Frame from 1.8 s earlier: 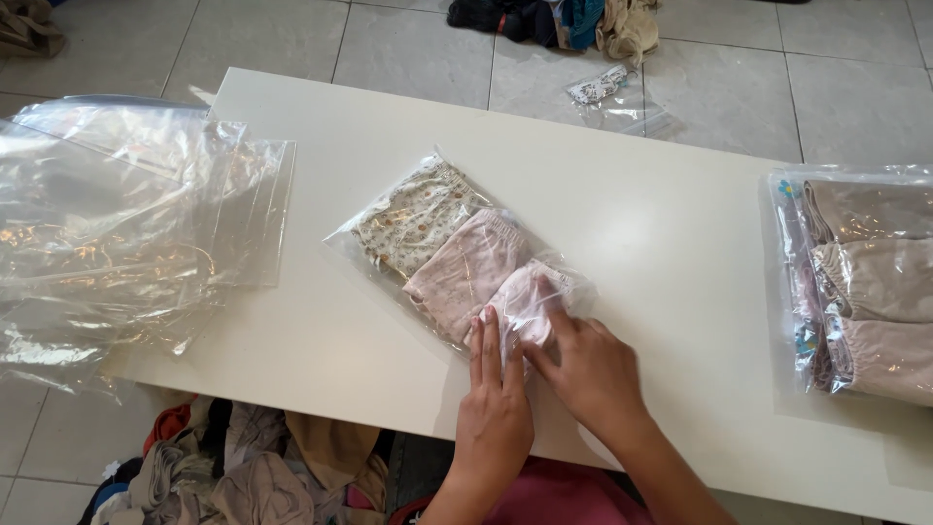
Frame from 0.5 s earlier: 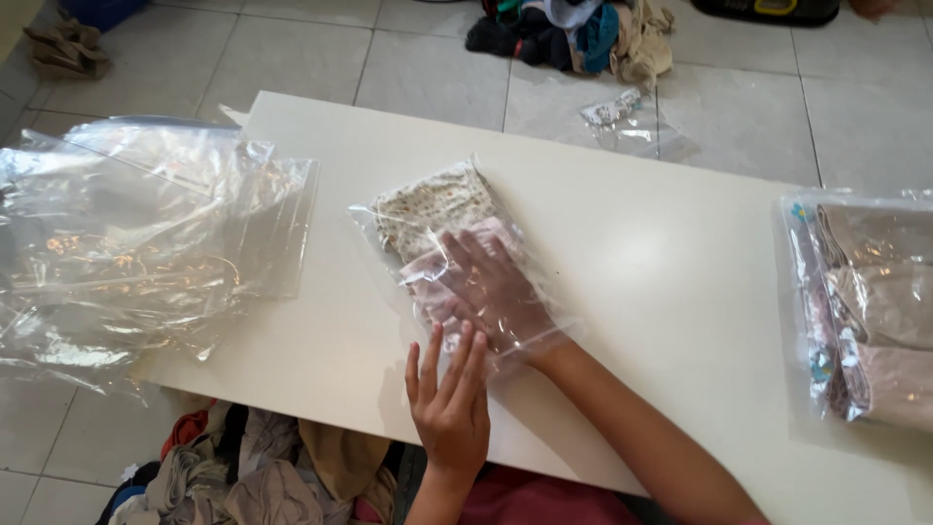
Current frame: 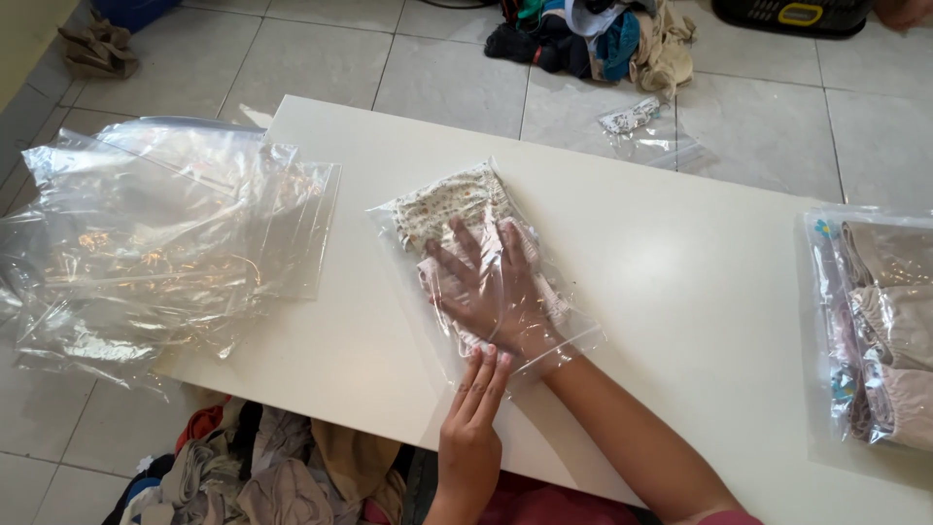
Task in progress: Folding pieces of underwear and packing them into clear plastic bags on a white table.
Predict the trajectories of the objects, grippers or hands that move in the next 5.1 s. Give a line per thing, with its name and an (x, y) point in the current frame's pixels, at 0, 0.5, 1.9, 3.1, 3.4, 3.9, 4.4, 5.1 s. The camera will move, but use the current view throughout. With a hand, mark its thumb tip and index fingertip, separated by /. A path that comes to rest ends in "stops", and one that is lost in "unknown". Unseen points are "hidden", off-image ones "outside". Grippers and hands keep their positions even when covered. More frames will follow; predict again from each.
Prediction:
clear plastic bag of folded floral underwear: (478, 274) (480, 274) (569, 327) (601, 357) (604, 363) (597, 355) (597, 369) (600, 374)
left hand: (461, 421)/(505, 360) (481, 394)/(496, 352) (552, 352)/(541, 327) (602, 358)/(593, 304) (629, 314)/(618, 265) (600, 285)/(600, 242) (604, 280)/(595, 265) (614, 276)/(583, 275)
right hand: (434, 294)/(429, 238) (450, 323)/(449, 270) (573, 285)/(566, 259) (594, 321)/(609, 269) (607, 323)/(606, 274) (627, 273)/(628, 240) (632, 274)/(632, 262) (635, 274)/(639, 285)

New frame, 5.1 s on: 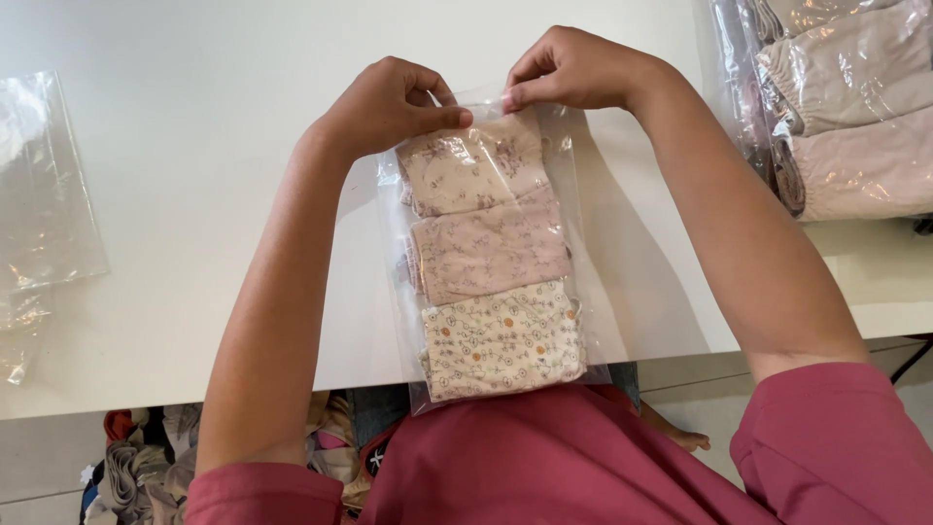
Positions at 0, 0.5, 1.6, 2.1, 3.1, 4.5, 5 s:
clear plastic bag of folded floral underwear: (490, 248) (492, 253) (501, 257) (504, 254) (499, 266) (509, 267) (511, 265)
left hand: (475, 121)/(436, 132) (469, 121)/(434, 142) (471, 121)/(443, 105) (480, 132)/(468, 129) (486, 119)/(486, 131) (593, 283)/(569, 184) (598, 280)/(573, 186)
right hand: (501, 109)/(512, 123) (512, 114)/(517, 130) (530, 100)/(524, 112) (537, 110)/(529, 67) (555, 112)/(555, 125) (528, 113)/(522, 107) (528, 115)/(522, 113)

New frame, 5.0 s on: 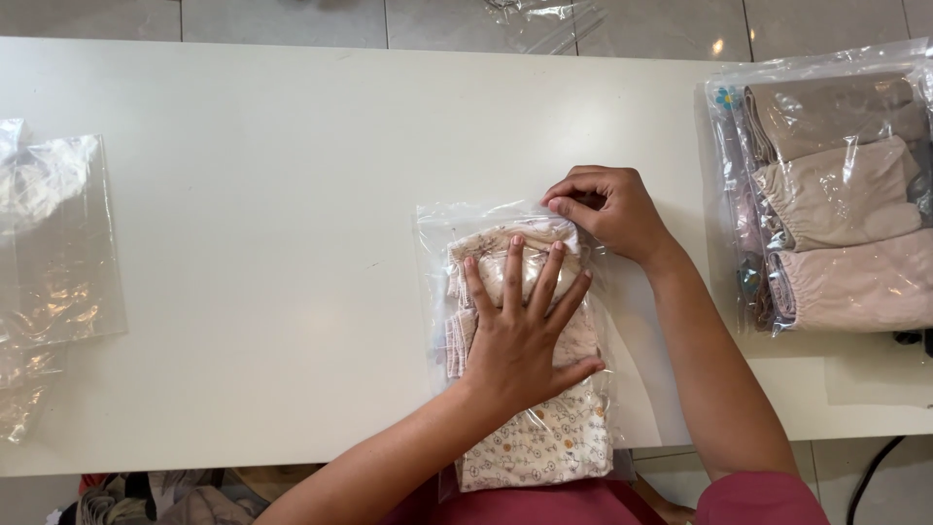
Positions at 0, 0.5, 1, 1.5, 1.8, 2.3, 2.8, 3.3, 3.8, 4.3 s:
left hand: (608, 368)/(588, 276) (629, 455)/(639, 346) (618, 393)/(602, 294) (593, 339)/(564, 244) (594, 341)/(562, 248) (596, 342)/(564, 252) (597, 343)/(561, 254) (597, 344)/(561, 255) (597, 324)/(555, 238) (522, 225)/(517, 224)
right hand: (549, 207)/(544, 204) (549, 201)/(542, 205) (553, 199)/(543, 203) (547, 202)/(542, 205) (504, 207)/(509, 206) (510, 213)/(503, 224) (509, 213)/(507, 227) (520, 216)/(514, 230) (549, 215)/(543, 226) (553, 209)/(550, 224)

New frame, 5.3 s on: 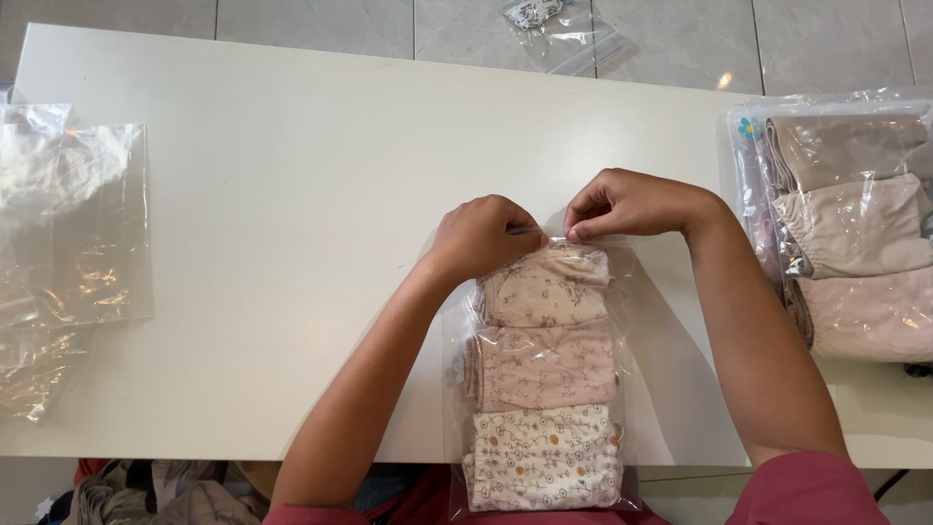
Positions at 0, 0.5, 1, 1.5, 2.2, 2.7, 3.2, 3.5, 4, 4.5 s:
clear plastic bag of folded floral underwear: (544, 367) (543, 366) (544, 366) (546, 365) (550, 367) (552, 365) (556, 365) (557, 366) (560, 366) (556, 348)
left hand: (534, 240)/(533, 241) (533, 240)/(533, 240) (536, 241)/(532, 243) (527, 239)/(522, 241) (521, 241)/(515, 243) (510, 240)/(505, 239) (504, 237)/(504, 234) (501, 240)/(505, 233) (493, 240)/(506, 234) (483, 219)/(491, 206)
right hand: (572, 237)/(574, 253) (570, 239)/(573, 252) (556, 242)/(557, 252) (555, 242)/(555, 250) (542, 243)/(538, 248) (531, 247)/(530, 246) (532, 243)/(528, 247) (522, 241)/(522, 247) (516, 246)/(516, 250) (577, 227)/(571, 227)

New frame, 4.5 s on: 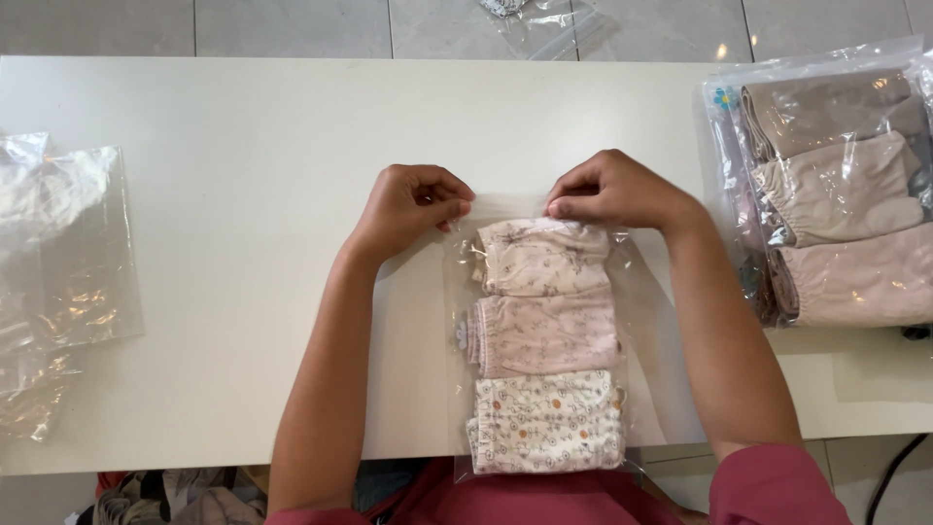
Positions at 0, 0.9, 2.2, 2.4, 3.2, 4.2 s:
clear plastic bag of folded floral underwear: (544, 335) (530, 302) (538, 291) (538, 296) (512, 307) (554, 277)
left hand: (461, 213)/(468, 199) (443, 189)/(448, 168) (526, 200)/(494, 138) (526, 201)/(490, 142) (488, 190)/(469, 184) (434, 171)/(422, 179)
right hand: (556, 213)/(551, 214) (600, 175)/(581, 146) (550, 198)/(545, 153) (571, 191)/(561, 138) (569, 317)/(583, 294) (626, 356)/(637, 307)

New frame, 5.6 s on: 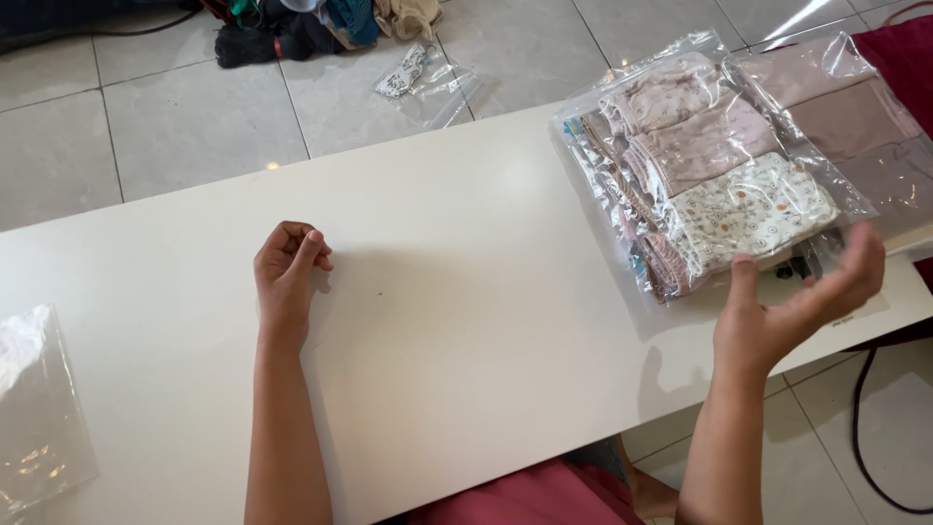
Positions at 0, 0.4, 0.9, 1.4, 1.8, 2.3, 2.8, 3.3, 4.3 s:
clear plastic bag of folded floral underwear: (710, 153) (710, 153) (726, 174) (716, 177) (716, 177) hidden hidden hidden hidden
left hand: (316, 232)/(318, 246) (321, 232)/(322, 244) (321, 232)/(323, 244) (337, 240)/(338, 243) (462, 379)/(435, 316) outside outside outside outside
right hand: (745, 245)/(861, 229) (704, 197)/(727, 145) (703, 231)/(728, 176) (570, 316)/(570, 252) (500, 356)/(497, 297) (484, 354)/(458, 302) (457, 358)/(432, 307) unknown

